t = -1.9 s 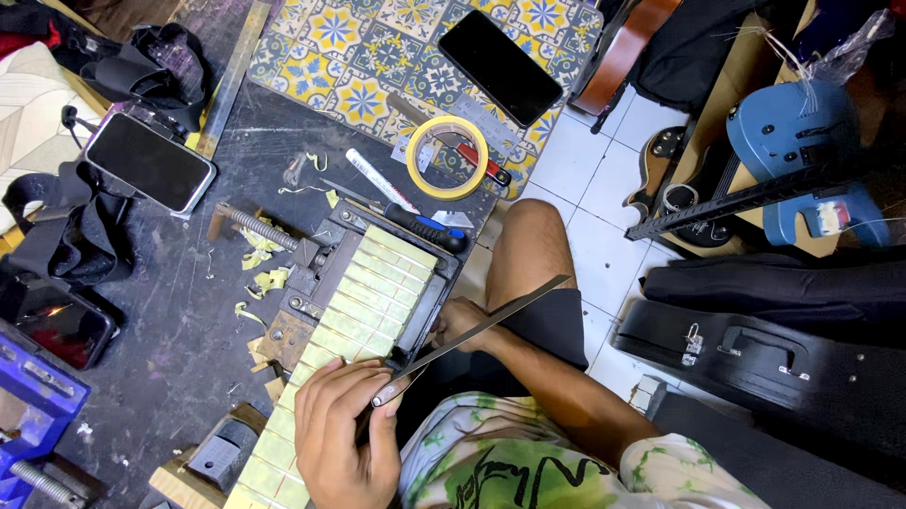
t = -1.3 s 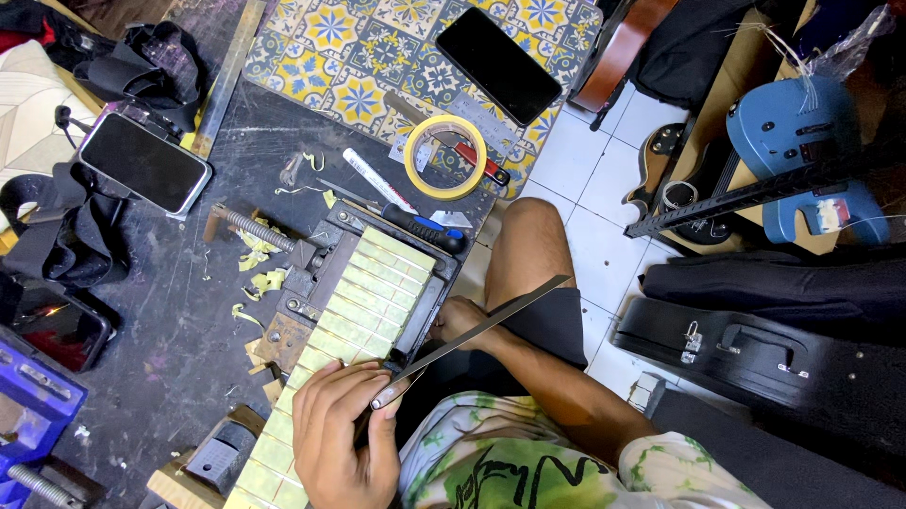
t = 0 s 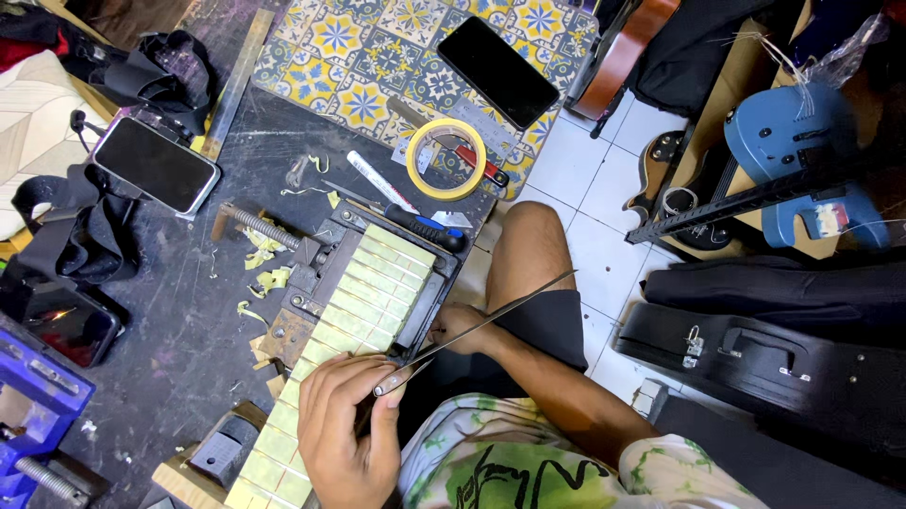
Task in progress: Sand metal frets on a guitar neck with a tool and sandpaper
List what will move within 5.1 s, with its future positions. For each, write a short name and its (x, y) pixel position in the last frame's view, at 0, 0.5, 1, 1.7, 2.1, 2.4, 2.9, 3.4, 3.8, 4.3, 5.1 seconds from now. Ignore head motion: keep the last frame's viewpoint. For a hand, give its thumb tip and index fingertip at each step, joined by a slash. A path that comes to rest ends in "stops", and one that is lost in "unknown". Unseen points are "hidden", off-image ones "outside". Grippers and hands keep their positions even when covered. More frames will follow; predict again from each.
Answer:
sandpaper strip wrapped around a small metal fret tool: (456, 339) (457, 339) (456, 340) (450, 348) (416, 312) (429, 300) (418, 380) (486, 419) (522, 372) (532, 376) (538, 339)
left hand: (388, 385)/(393, 373) (390, 387)/(396, 374) (390, 386)/(397, 375) (379, 399)/(386, 385) (354, 396)/(345, 381) (355, 390)/(341, 373) (383, 401)/(388, 389) (434, 465)/(442, 444) (476, 421)/(482, 411) (497, 407)/(494, 388) (513, 382)/(508, 368)
right hand: (437, 334)/(441, 342) (440, 333)/(438, 344) (439, 334)/(440, 344) (449, 348)/(456, 350) (452, 364)/(454, 362) (454, 370)/(454, 367) (465, 373)/(456, 353) (547, 462)/(539, 399) (533, 437)/(517, 392) (522, 414)/(524, 387) (537, 370)/(555, 350)

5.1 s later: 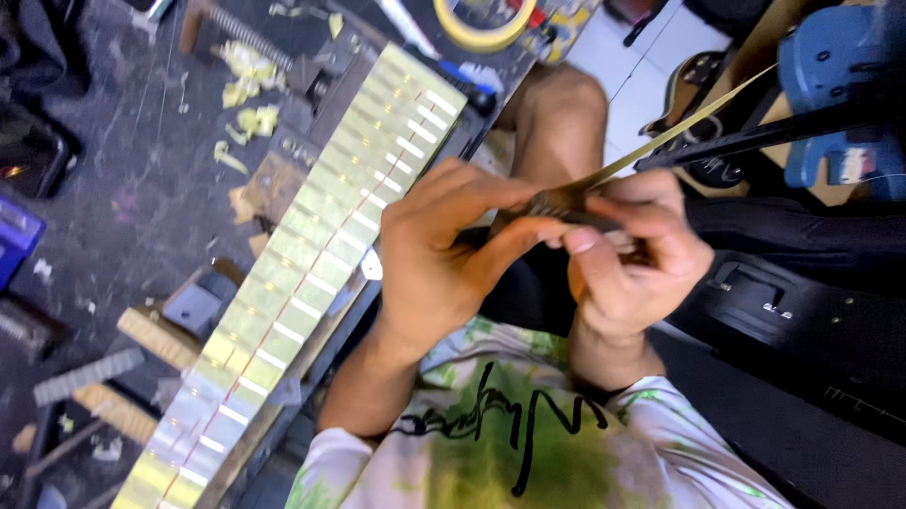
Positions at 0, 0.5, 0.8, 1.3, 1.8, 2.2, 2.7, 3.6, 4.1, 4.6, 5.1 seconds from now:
sandpaper strip wrapped around a small metal fret tool: (587, 185) (582, 217) (580, 227) (571, 196) (574, 225) (549, 222) (577, 274) (620, 192) (634, 216) (520, 269) (511, 216)
left hand: (555, 225)/(548, 212) (561, 250)/(543, 217) (532, 253)/(523, 224) (504, 228)/(493, 212) (501, 232)/(488, 214) (514, 230)/(501, 194) (518, 220)/(507, 212) (535, 173)/(534, 171) (539, 171)/(544, 188) (461, 246)/(457, 249) (395, 235)/(371, 201)
right hand: (574, 228)/(596, 211) (576, 243)/(591, 232) (549, 261)/(581, 245) (545, 242)/(569, 211) (527, 237)/(514, 212) (518, 228)/(519, 204) (514, 227)/(505, 216) (528, 172)/(525, 158) (538, 197)/(517, 185) (452, 252)/(440, 232) (450, 217)/(452, 195)

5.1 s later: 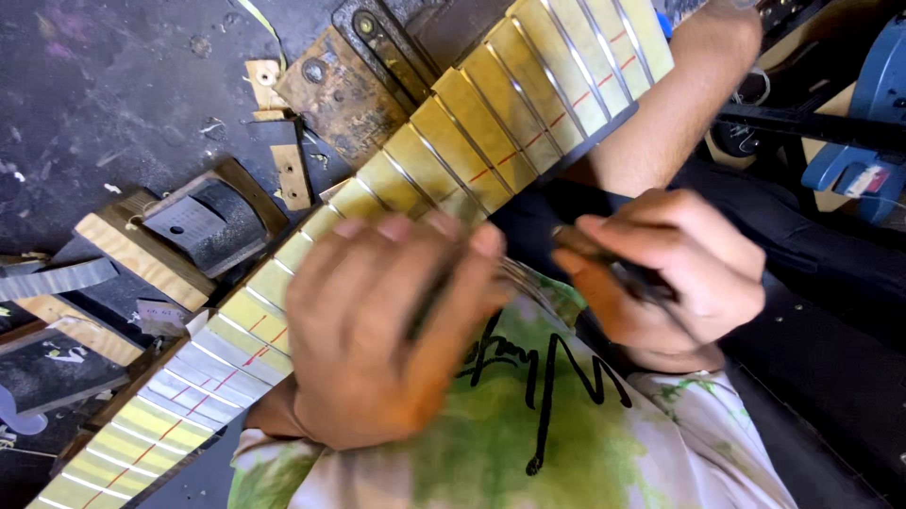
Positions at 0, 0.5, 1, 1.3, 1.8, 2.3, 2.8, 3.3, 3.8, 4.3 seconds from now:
sandpaper strip wrapped around a small metal fret tool: (644, 287) (661, 231) (653, 205) (632, 58) (634, 210) (638, 238) (478, 26) (640, 226) (647, 260) (463, 49)
left hand: (511, 289)/(495, 242) (478, 236)/(417, 147) (485, 235)/(416, 148) (477, 247)/(409, 158) (479, 238)/(412, 154) (479, 248)/(411, 163) (478, 254)/(411, 165) (479, 245)/(419, 161) (481, 252)/(421, 168) (479, 256)/(421, 180)
right hand: (553, 241)/(576, 228) (569, 167)/(604, 158) (547, 124)/(583, 123) (473, 20)/(521, 27) (536, 110)/(570, 114) (546, 134)/(567, 143) (481, 28)/(508, 50) (539, 117)/(566, 121) (561, 155)/(577, 151) (522, 78)/(520, 66)

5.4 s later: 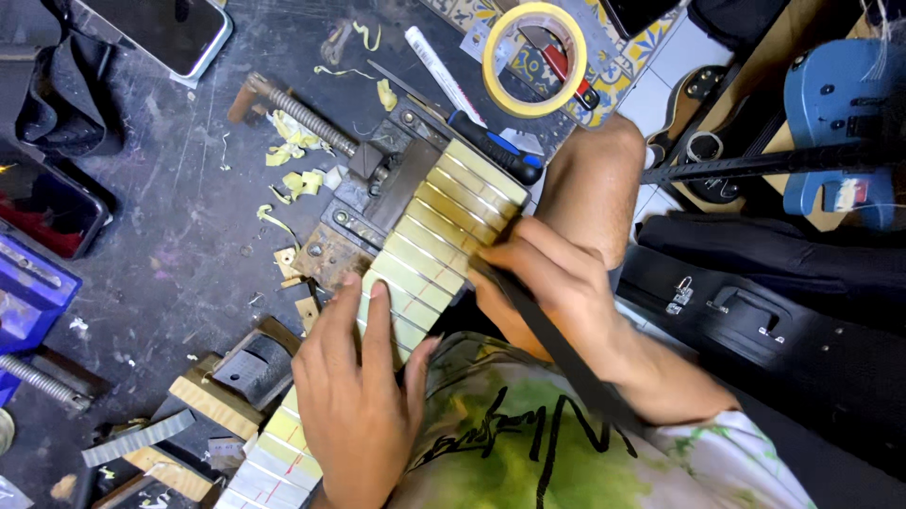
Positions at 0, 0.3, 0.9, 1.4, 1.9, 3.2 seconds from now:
sandpaper strip wrapped around a small metal fret tool: (545, 332) (408, 266) (537, 332) (470, 299) (373, 212) (596, 322)
left hand: (434, 337)/(381, 290) (431, 336)/(379, 297) (435, 336)/(378, 291) (434, 339)/(380, 296) (431, 338)/(378, 294) (457, 347)/(409, 302)
right hand: (473, 261)/(476, 259) (440, 238)/(428, 226) (471, 265)/(471, 250) (458, 248)/(449, 240) (423, 218)/(410, 220) (535, 302)/(545, 296)

